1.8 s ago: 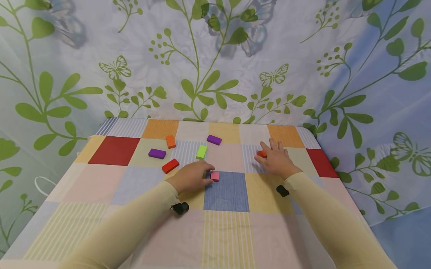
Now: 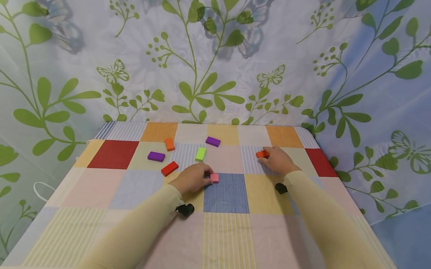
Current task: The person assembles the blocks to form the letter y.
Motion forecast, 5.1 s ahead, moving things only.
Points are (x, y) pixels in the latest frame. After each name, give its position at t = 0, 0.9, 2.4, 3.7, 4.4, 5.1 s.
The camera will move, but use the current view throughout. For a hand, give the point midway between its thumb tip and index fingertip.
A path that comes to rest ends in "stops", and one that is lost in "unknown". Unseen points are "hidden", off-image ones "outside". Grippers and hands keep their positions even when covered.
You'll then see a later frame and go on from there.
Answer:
small pink block: (214, 178) (214, 178) (217, 170) stops
orange rectangular block: (262, 154) (262, 154) (261, 154) (243, 154) (234, 156) (229, 160)
right hand: (266, 155) (265, 155) (265, 155) (245, 155) (237, 157) (232, 160)

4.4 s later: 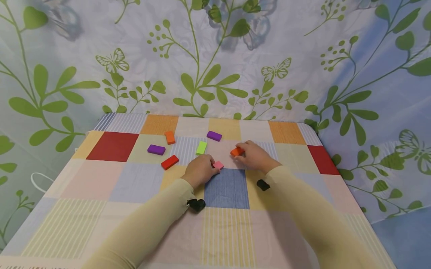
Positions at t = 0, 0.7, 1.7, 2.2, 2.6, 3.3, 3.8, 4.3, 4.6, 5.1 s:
orange rectangular block: (236, 152) (231, 155) (229, 158) (229, 159) (228, 159) stops
right hand: (239, 153) (234, 156) (232, 160) (234, 158) (234, 158) (231, 158) (231, 158) (231, 159) (230, 159) (227, 162)

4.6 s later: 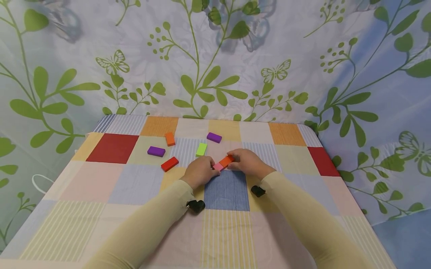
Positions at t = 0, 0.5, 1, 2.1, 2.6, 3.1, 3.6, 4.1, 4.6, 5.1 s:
left hand: (220, 172) (220, 172) (208, 162) (202, 163) (206, 165) (213, 169) (222, 179) stops

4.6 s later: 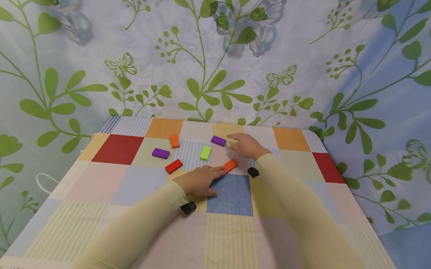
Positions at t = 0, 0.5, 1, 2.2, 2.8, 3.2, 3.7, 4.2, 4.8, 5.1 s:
purple rectangular block: (218, 140) (218, 140) (218, 141) (222, 143) (233, 145) (238, 150) (240, 155) stops
right hand: (231, 142) (225, 140) (223, 141) (228, 143) (240, 145) (244, 150) (247, 154) stops

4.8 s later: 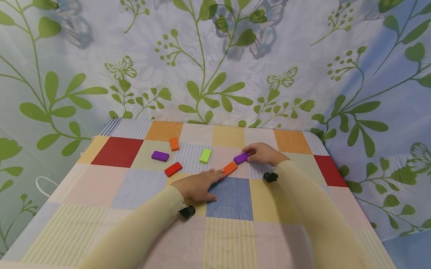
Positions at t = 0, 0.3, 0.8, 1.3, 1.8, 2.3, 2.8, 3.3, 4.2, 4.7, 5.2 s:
right hand: (249, 156) (248, 156) (247, 157) (247, 158) (246, 158) (246, 159) (245, 159) (245, 158) (242, 160) (240, 165) (237, 169)

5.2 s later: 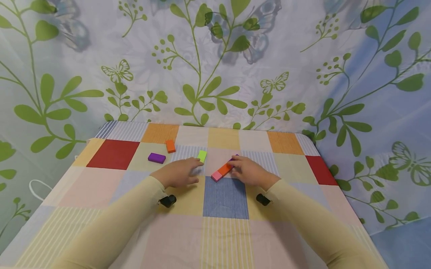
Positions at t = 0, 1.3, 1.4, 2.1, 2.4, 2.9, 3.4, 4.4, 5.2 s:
left hand: (204, 174) (175, 161) (174, 160) (186, 151) (197, 153) (205, 155) (204, 156) (203, 163) (202, 163)

